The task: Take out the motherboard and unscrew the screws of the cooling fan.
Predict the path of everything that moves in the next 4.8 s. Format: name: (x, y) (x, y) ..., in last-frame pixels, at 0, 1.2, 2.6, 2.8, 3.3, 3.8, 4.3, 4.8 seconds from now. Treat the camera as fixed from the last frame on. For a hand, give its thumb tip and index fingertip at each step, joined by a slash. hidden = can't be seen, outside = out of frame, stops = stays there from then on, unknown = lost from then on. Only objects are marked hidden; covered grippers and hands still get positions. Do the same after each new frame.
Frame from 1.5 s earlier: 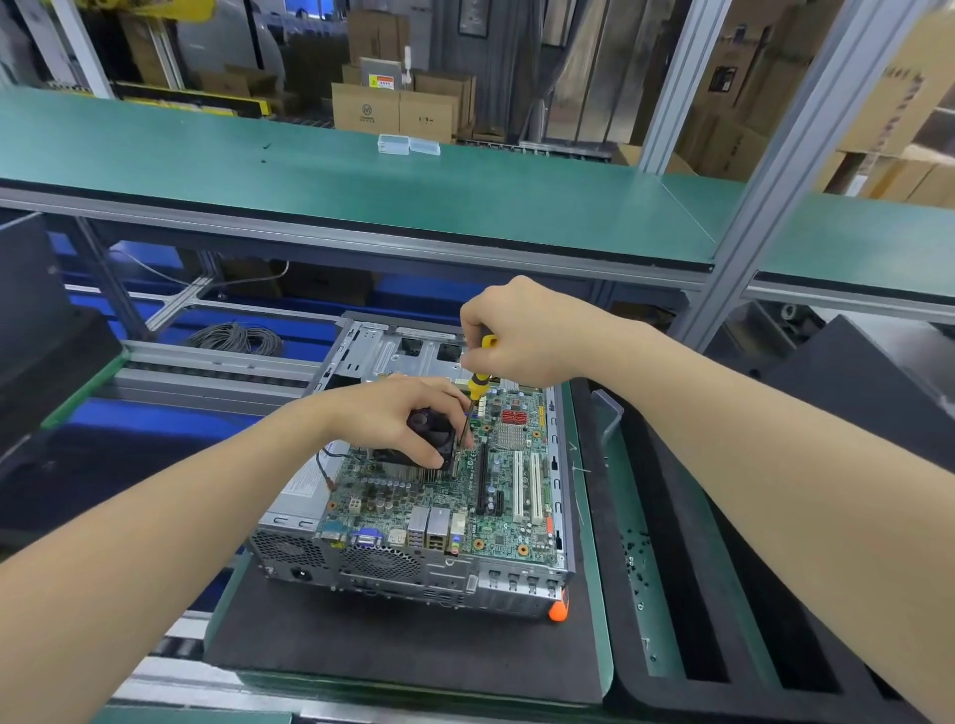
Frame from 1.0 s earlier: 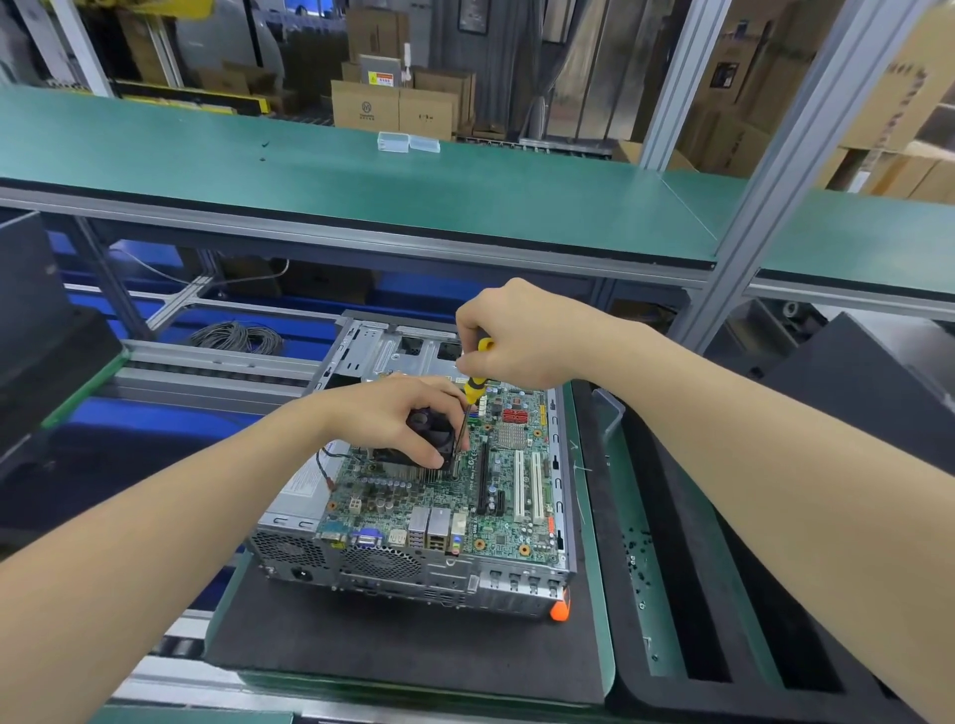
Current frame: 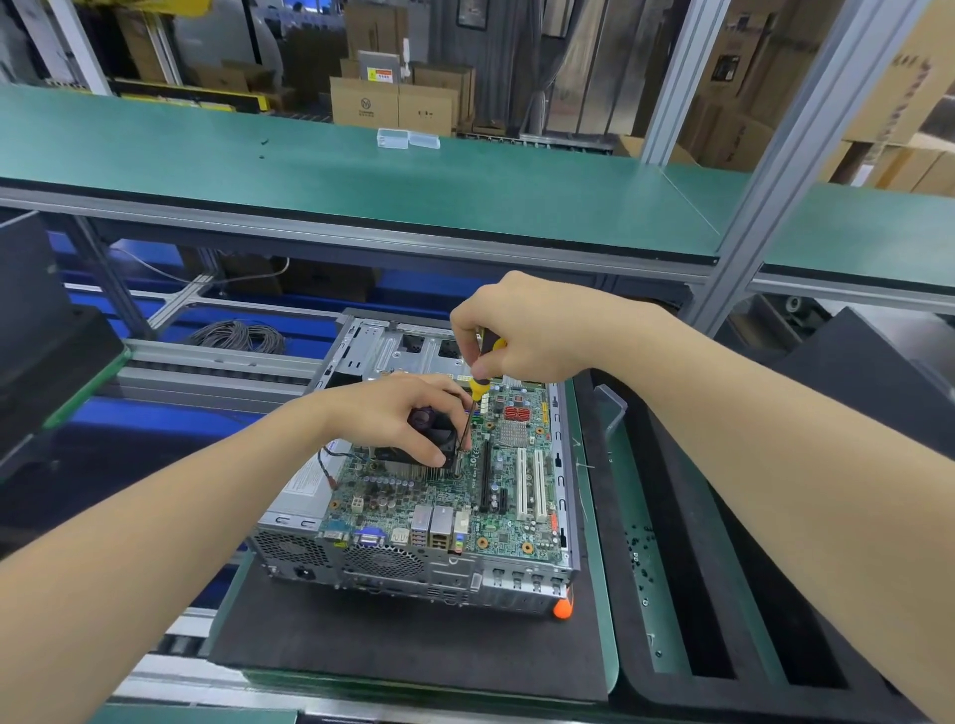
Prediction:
yellow and black screwdriver: (479, 385) (455, 389) (467, 391) (467, 400) (466, 369) (457, 391) (460, 395) (457, 377)
left hand: (448, 461)/(466, 445) (463, 417)/(469, 421) (471, 414)/(488, 416) (471, 409)/(484, 420) (471, 403)/(470, 423) (474, 418)/(479, 409) (461, 479)/(458, 421) (475, 478)/(457, 409)
right hand: (471, 365)/(477, 362) (430, 367)/(465, 365) (466, 406)/(477, 386) (421, 379)/(452, 355) (417, 309)/(461, 355) (411, 316)/(475, 348) (436, 283)/(468, 353) (414, 392)/(463, 355)

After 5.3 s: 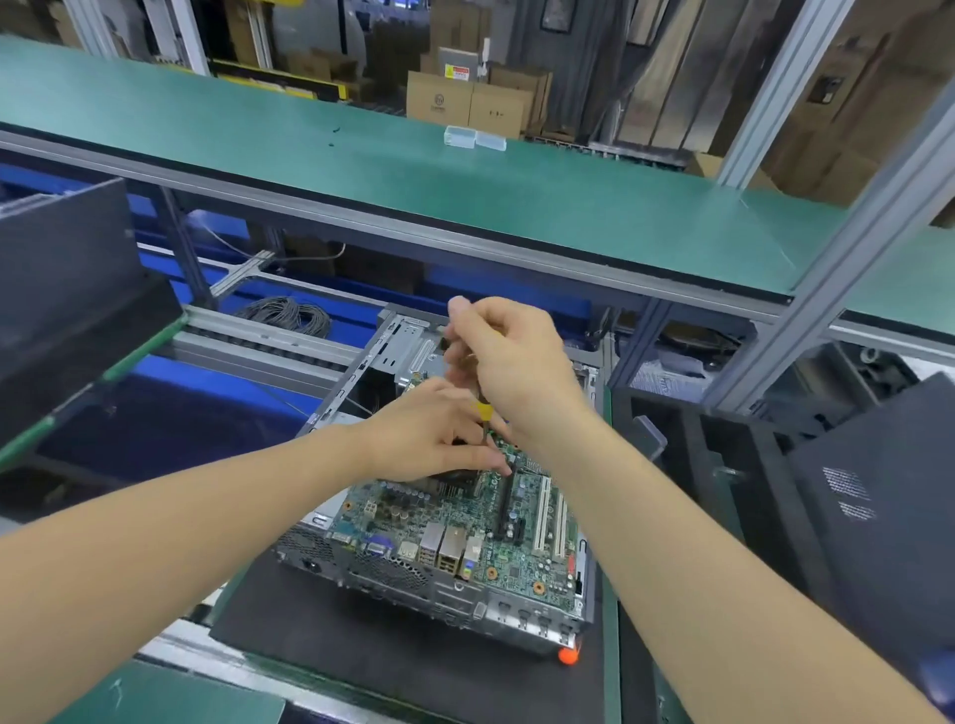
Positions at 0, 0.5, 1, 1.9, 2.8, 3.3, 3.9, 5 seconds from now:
yellow and black screwdriver: (485, 409) (489, 413) (490, 391) (515, 404) (491, 405) (483, 395) (487, 400) (498, 407)
left hand: (506, 444)/(475, 469) (483, 496)/(485, 481) (495, 450)/(499, 466) (499, 459)/(498, 474) (493, 453)/(489, 470) (494, 455)/(495, 473) (496, 454)/(508, 469) (488, 453)/(491, 472)
right hand: (455, 301)/(446, 347) (456, 320)/(508, 371) (444, 335)/(482, 390) (498, 427)/(532, 408) (463, 387)/(507, 381) (442, 413)/(470, 374) (473, 414)/(489, 400) (499, 426)/(495, 410)

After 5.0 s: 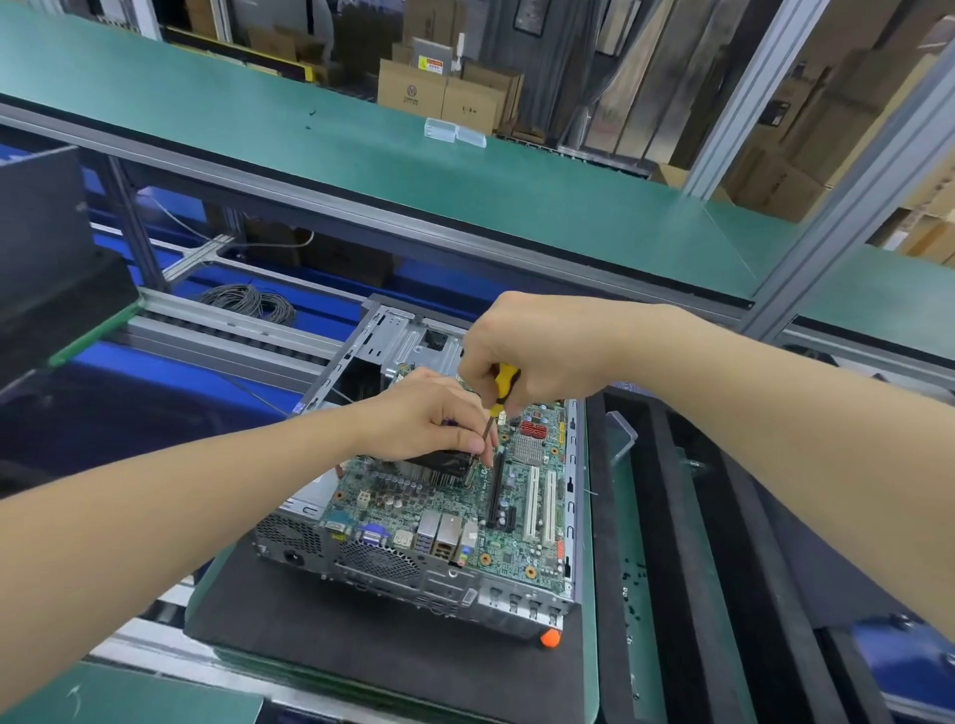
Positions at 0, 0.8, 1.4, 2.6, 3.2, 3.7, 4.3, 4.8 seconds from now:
right hand: (500, 416)/(498, 399) (503, 409)/(515, 382) (474, 375)/(542, 393) (479, 402)/(516, 383) (447, 377)/(532, 369) (501, 399)/(499, 401) (474, 378)/(534, 380) (510, 407)/(505, 389)

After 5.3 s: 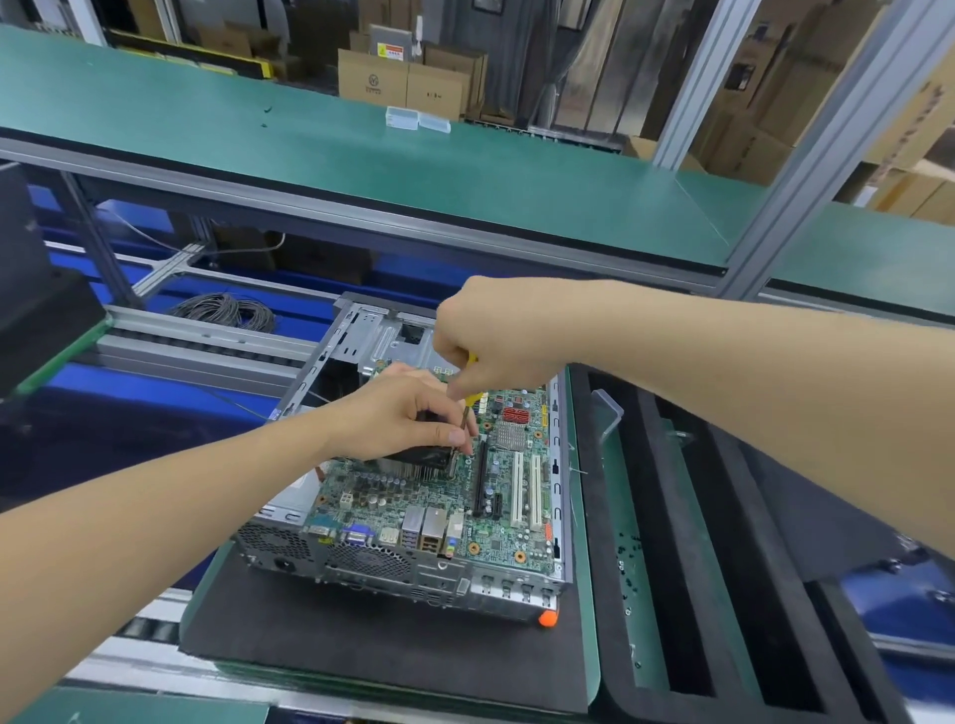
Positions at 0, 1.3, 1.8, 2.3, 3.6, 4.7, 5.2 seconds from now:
yellow and black screwdriver: (472, 393) (492, 327) (538, 314) (576, 303) (753, 549) (647, 415) (600, 526)
black CPU cooling fan with heatsink: (421, 449) (427, 429) (448, 360) (500, 368) (769, 613) (736, 602) (736, 602)
left hand: (468, 435)/(464, 450) (448, 479)/(478, 380) (473, 405)/(488, 330) (548, 308)/(523, 337) (739, 585)/(733, 573) (616, 429)/(634, 419) (600, 475)/(613, 483)
right hand: (451, 383)/(495, 363) (487, 349)/(496, 329) (520, 298)/(565, 294) (522, 341)/(556, 344) (771, 632)/(766, 569) (625, 417)/(611, 436) (591, 520)/(599, 519)

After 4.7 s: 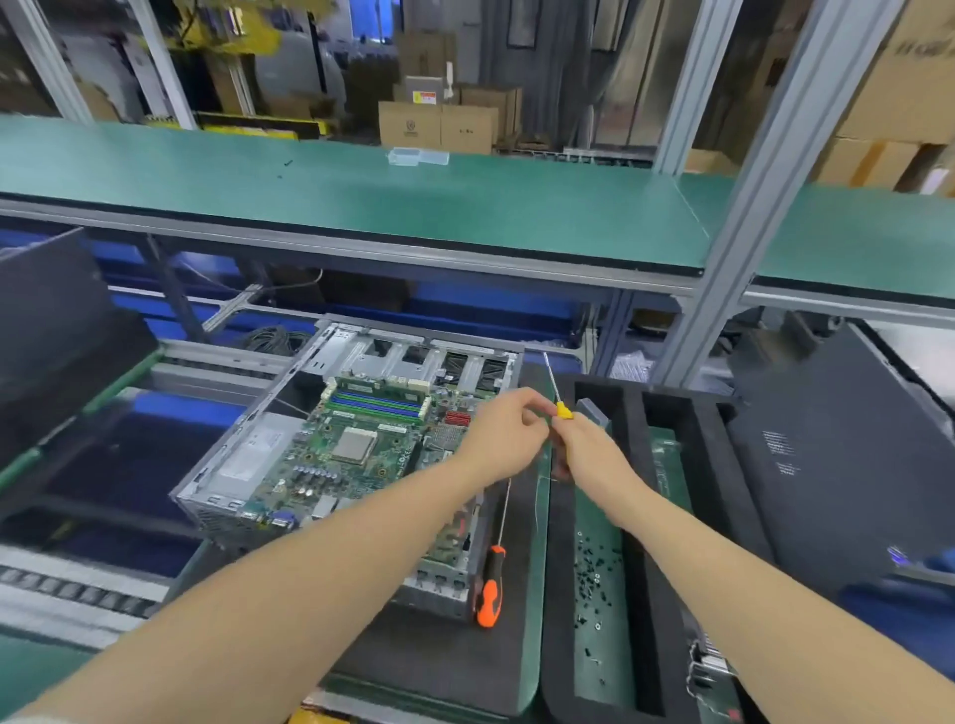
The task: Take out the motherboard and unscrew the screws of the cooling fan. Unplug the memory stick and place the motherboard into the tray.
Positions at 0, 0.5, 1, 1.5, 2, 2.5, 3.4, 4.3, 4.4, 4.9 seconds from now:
yellow and black screwdriver: (564, 412) (543, 527) (515, 578) (517, 599) stops
green memory stick: (382, 388) (382, 388) (382, 388) (381, 389) (380, 389) (381, 388) (386, 389) (422, 354) (450, 353) (591, 443)
left hand: (538, 428)/(558, 418) (524, 473)/(541, 481) (532, 478)/(546, 488) (406, 411)/(418, 396) (313, 367)/(311, 386) (326, 370)/(297, 392) (329, 372)/(320, 390) (391, 327)/(393, 328) (422, 326)/(425, 326) (575, 412)/(585, 392)
right hand: (557, 417)/(544, 436) (539, 523)/(549, 523) (516, 584)/(531, 581) (505, 418)/(508, 425) (430, 380)/(438, 400) (435, 389)/(434, 407) (441, 392)/(452, 390) (436, 362)/(439, 362) (463, 356)/(457, 366) (592, 466)/(591, 457)

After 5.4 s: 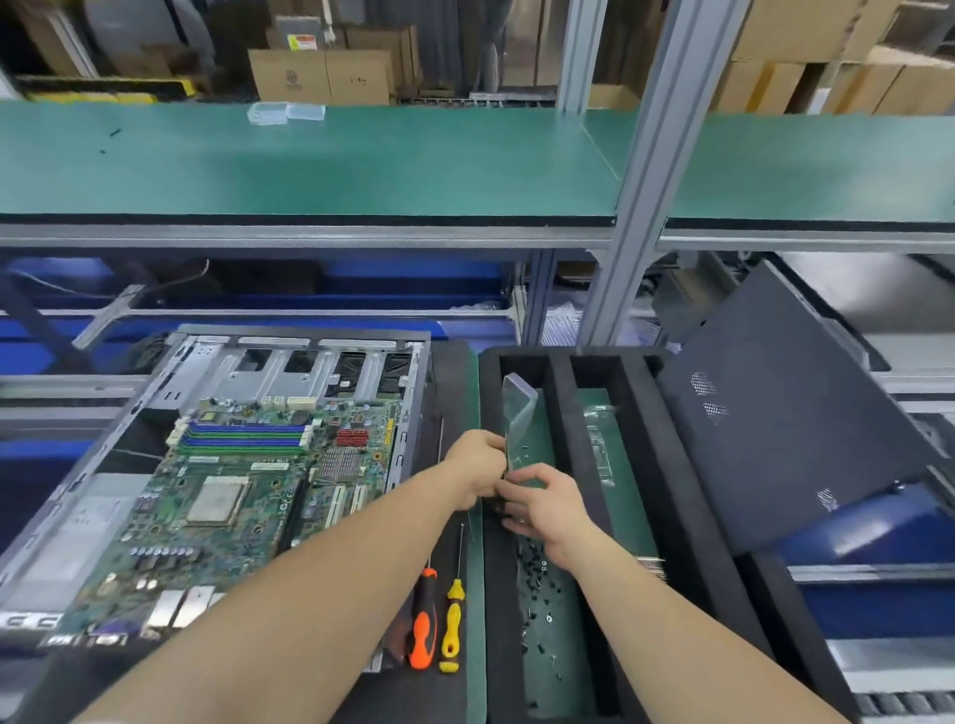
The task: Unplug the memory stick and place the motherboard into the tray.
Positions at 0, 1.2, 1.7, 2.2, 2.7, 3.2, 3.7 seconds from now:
left hand: (492, 469)/(509, 448) (163, 395)/(148, 402) (178, 432)/(158, 450) (178, 427)/(168, 433) (233, 460)/(243, 452) (244, 463)/(251, 459) (233, 464)/(245, 467)
right hand: (498, 490)/(508, 485) (286, 397)/(321, 426) (294, 410)/(327, 419) (299, 413)/(317, 424) (208, 501)/(248, 483) (214, 528)/(263, 510) (210, 495)/(247, 493)

